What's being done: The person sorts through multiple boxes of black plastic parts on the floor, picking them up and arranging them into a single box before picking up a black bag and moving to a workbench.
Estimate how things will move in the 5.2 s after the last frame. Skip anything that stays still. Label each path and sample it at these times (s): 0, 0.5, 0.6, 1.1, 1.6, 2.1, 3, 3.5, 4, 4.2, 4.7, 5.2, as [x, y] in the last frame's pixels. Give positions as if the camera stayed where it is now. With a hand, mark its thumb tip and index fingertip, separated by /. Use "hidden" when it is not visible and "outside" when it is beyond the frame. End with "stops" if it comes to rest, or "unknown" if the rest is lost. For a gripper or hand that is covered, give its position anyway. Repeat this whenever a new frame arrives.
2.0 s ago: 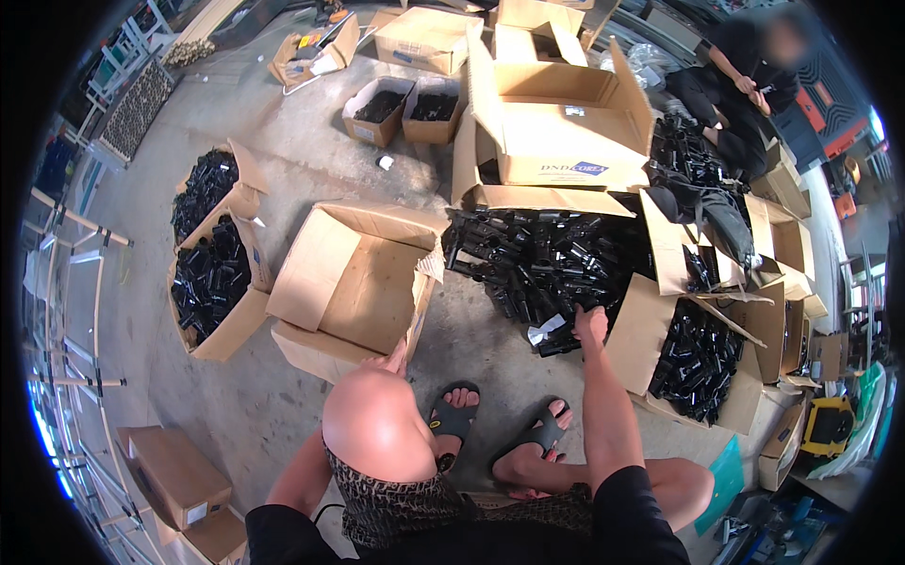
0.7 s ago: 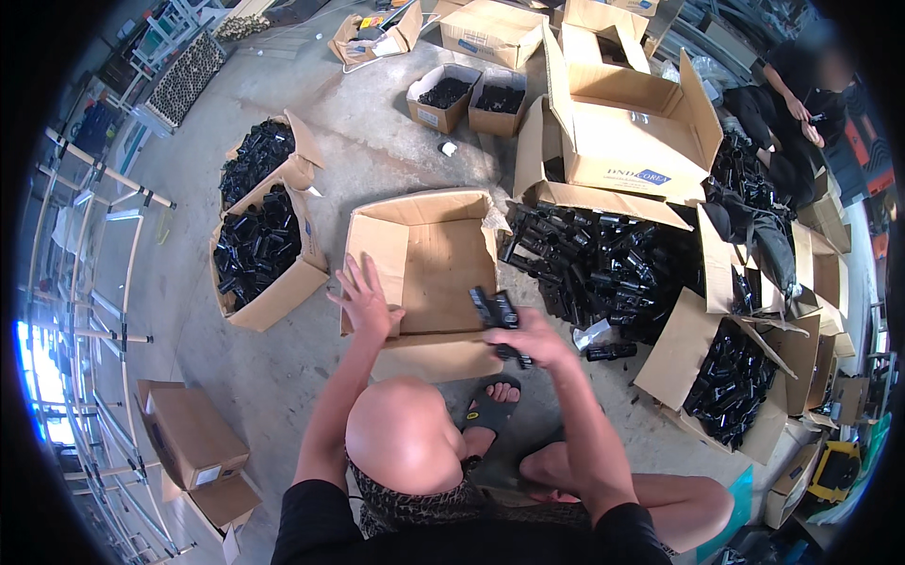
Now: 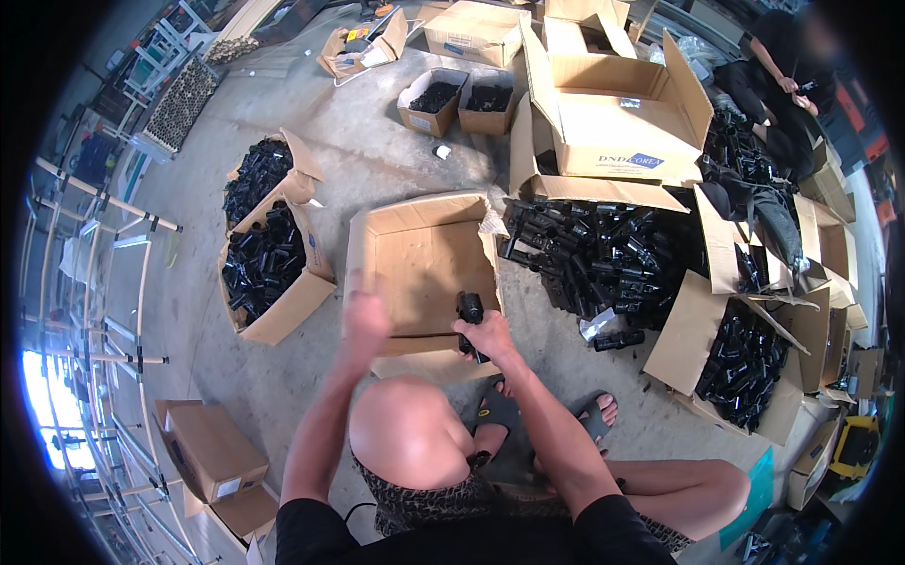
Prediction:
bunch of black plastic parts: [471, 325] [470, 319] [464, 313] [450, 308] [386, 280] [389, 268] [384, 274] stops
bunch of black plastic parts: hidden hidden hidden hidden hidden hidden [549, 256] [553, 255] [407, 281] [414, 258] [416, 267] [419, 261]
left hand: [376, 309]/[373, 278] [359, 304]/[319, 279] [355, 306]/[321, 280] [370, 327]/[358, 308] [372, 308]/[350, 289] [399, 282]/[394, 260] [461, 293]/[455, 288] [485, 285]/[489, 288] [423, 266]/[417, 265] [427, 254]/[396, 239] [408, 251]/[387, 237] [455, 267]/[448, 243]
right hand: [457, 323]/[467, 336] [455, 318]/[462, 321] [453, 314]/[459, 316] [436, 310]/[442, 308] [401, 311]/[415, 286] [515, 287]/[520, 272] [531, 282]/[545, 242] [546, 275]/[556, 267] [496, 309]/[506, 282] [551, 305]/[568, 285] [544, 313]/[572, 285] [544, 304]/[570, 298]

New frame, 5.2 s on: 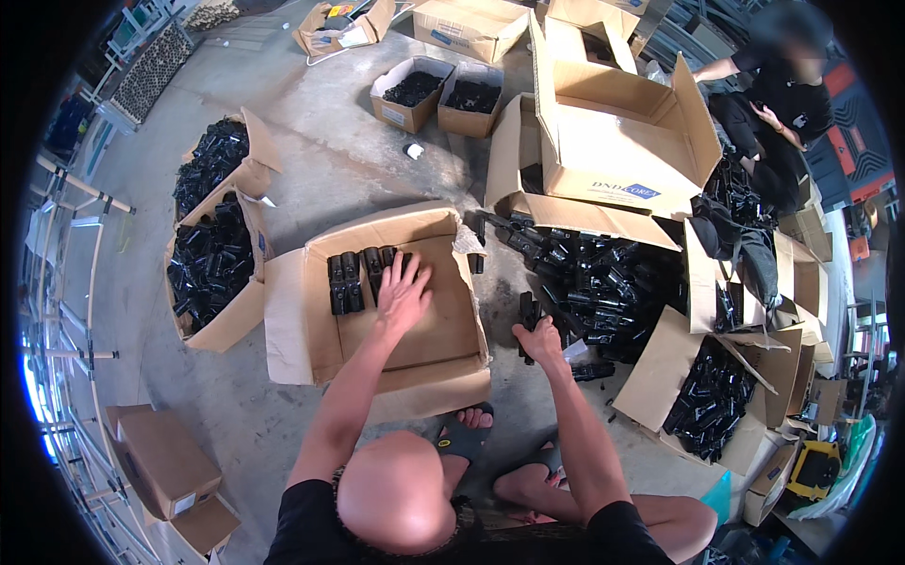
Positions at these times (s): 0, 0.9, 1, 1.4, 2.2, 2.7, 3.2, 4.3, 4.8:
bunch of black plastic parts: [530, 322] [414, 265] stops
bunch of black plastic parts: hidden hidden hidden [518, 236] [576, 268] [535, 342] [377, 343] [361, 321] [363, 339]
bunch of black plastic parts: hidden [470, 238] [470, 238] [470, 238] [468, 238] [469, 247] [346, 338] [344, 325] [345, 343]
bunch of black plastic parts: hidden hidden hidden hidden hidden hidden hidden [574, 302] [550, 315]
left hand: [419, 283]/[414, 256] [419, 298]/[414, 263] [425, 304]/[423, 268] [434, 299]/[426, 251] [477, 233]/[465, 217] [477, 246]/[483, 207] [348, 349]/[338, 320] [391, 353]/[387, 312] [518, 358]/[519, 334]
right hand: [512, 329]/[540, 323] [429, 284]/[433, 265] [479, 263]/[481, 247] [517, 247]/[522, 224] [555, 281]/[567, 267] [524, 338]/[522, 328] [362, 326]/[390, 321] [552, 315]/[589, 289] [550, 325]/[562, 310]

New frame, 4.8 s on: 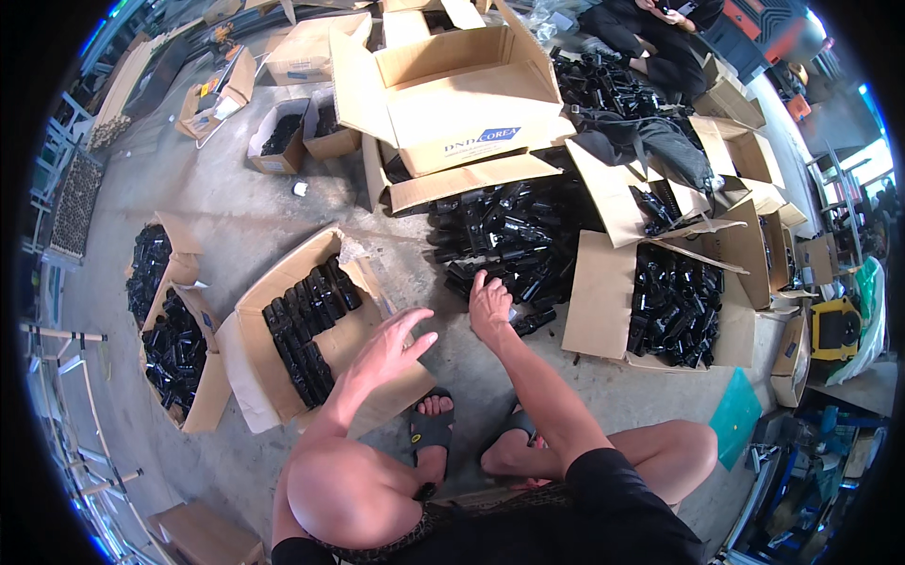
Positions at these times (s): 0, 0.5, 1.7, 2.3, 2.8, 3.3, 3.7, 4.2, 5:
bunch of black plastic parts: [478, 284] [454, 284] [352, 355] [351, 351] [351, 351] [351, 351] hidden hidden hidden
bunch of black plastic parts: hidden hidden [515, 280] [515, 280] [512, 282] [501, 294] [317, 337] [293, 358] [286, 350]
left hand: [432, 336]/[428, 314] [358, 323]/[365, 316] [357, 362]/[333, 331] [359, 375]/[339, 341] [357, 366]/[340, 343] [363, 355]/[353, 336] [338, 318]/[352, 300] [309, 343]/[316, 325] [281, 342]/[318, 315]
right hand: [481, 294]/[487, 276] [448, 307]/[463, 293] [380, 378]/[371, 363] [537, 307]/[526, 262] [535, 313]/[526, 257] [525, 319]/[528, 273] [347, 358]/[356, 317] [367, 330]/[377, 306] [342, 380]/[338, 332]

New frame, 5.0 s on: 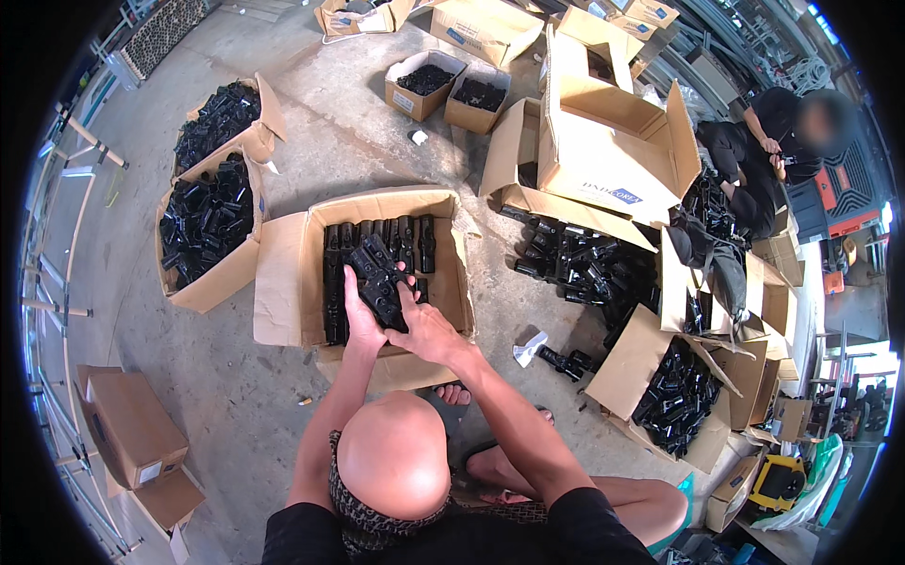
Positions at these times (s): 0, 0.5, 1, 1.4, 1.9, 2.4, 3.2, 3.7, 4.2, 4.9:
bunch of black plastic parts: [379, 281] [372, 287] [422, 280] [430, 247] [438, 243] [438, 243] [438, 243] [438, 243] [438, 243] hidden
bunch of black plastic parts: [564, 363] [564, 363] [564, 363] [564, 363] [557, 361] [551, 356] [476, 337] [378, 285] [333, 251] [330, 243]
left hand: [344, 268]/[396, 262] [379, 266]/[376, 267] [440, 281]/[423, 275] [428, 255]/[422, 239] [433, 270]/[443, 240] [426, 274]/[430, 239] [459, 303]/[476, 300] [399, 292]/[385, 272] [343, 262]/[329, 236] [339, 283]/[326, 242]
right hand: [391, 334]/[406, 287] [428, 321]/[445, 299] [424, 318]/[446, 302] [433, 317]/[437, 320] [574, 363]/[579, 357] [549, 373]/[558, 349] [474, 326]/[492, 328] [492, 307]/[494, 298] [516, 349]/[521, 340] [590, 295]/[617, 259]

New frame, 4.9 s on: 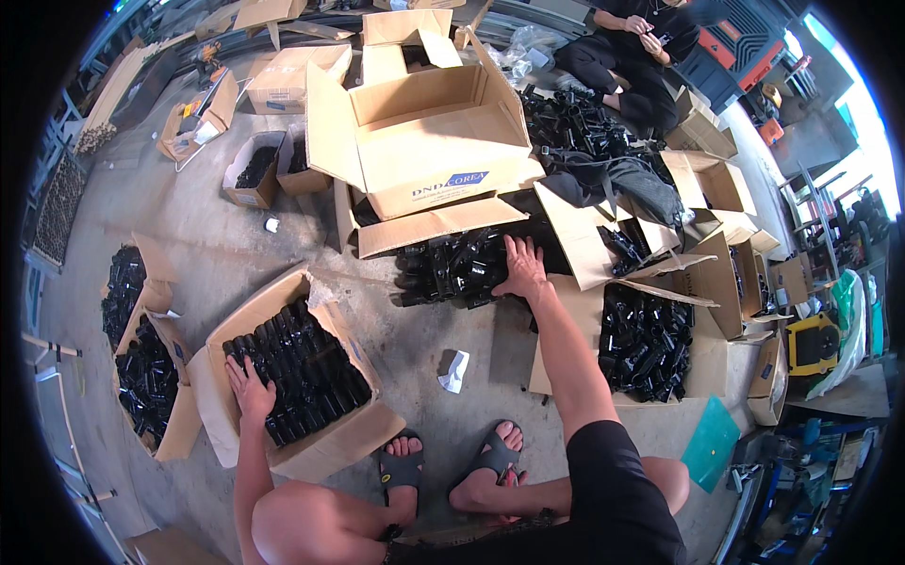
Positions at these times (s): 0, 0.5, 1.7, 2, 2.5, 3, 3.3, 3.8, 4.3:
bunch of black plastic parts: [511, 264] [515, 279] [290, 375] [267, 340] [258, 341] [259, 349] stops
bunch of black plastic parts: hidden hidden hidden hidden hidden hidden [475, 278] [490, 285] [481, 318]
left hand: [270, 385]/[242, 356] [274, 385]/[259, 365] [269, 362]/[273, 364] [256, 348]/[236, 335] [278, 363]/[265, 341] [288, 366]/[266, 339] [275, 373]/[257, 355] [287, 366]/[276, 351] [300, 373]/[292, 358]
right hand: [501, 287]/[511, 237] [498, 299]/[508, 268] [296, 384]/[298, 374] [284, 345]/[293, 329] [263, 339]/[265, 313] [424, 287]/[463, 267] [465, 304]/[465, 283] [486, 313]/[475, 287] [490, 320]/[491, 308]

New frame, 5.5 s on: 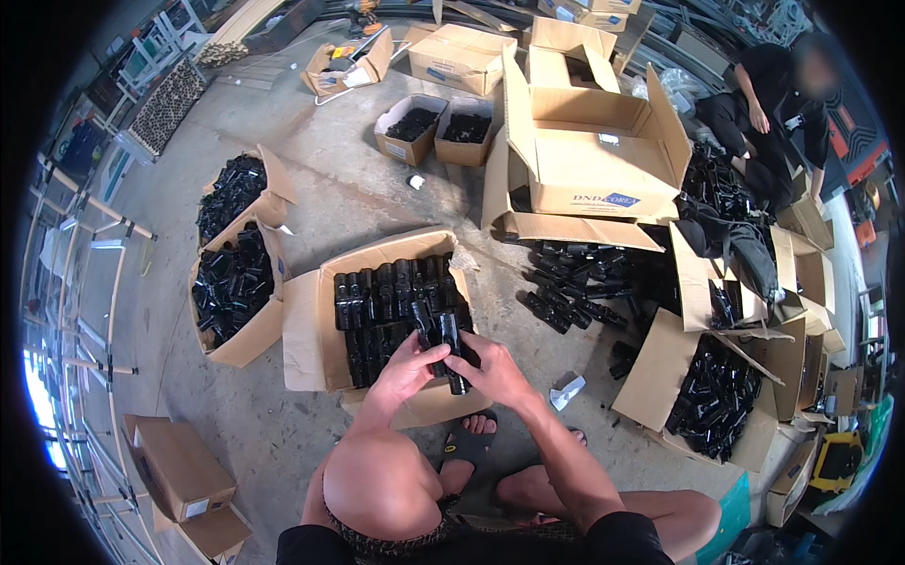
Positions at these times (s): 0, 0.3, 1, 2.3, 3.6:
bunch of black plastic parts: [441, 343] [435, 352] [407, 285] stops
bunch of black plastic parts: [546, 309] [541, 304] [555, 312] [538, 334] [438, 272]
left hand: [444, 346]/[443, 328] [439, 351]/[439, 336] [423, 292]/[408, 288] [444, 312]/[444, 274] [439, 312]/[430, 274]
right hand: [452, 362]/[455, 338] [537, 318]/[545, 301] [551, 327]/[566, 293] [533, 350]/[553, 338] [447, 288]/[454, 271]

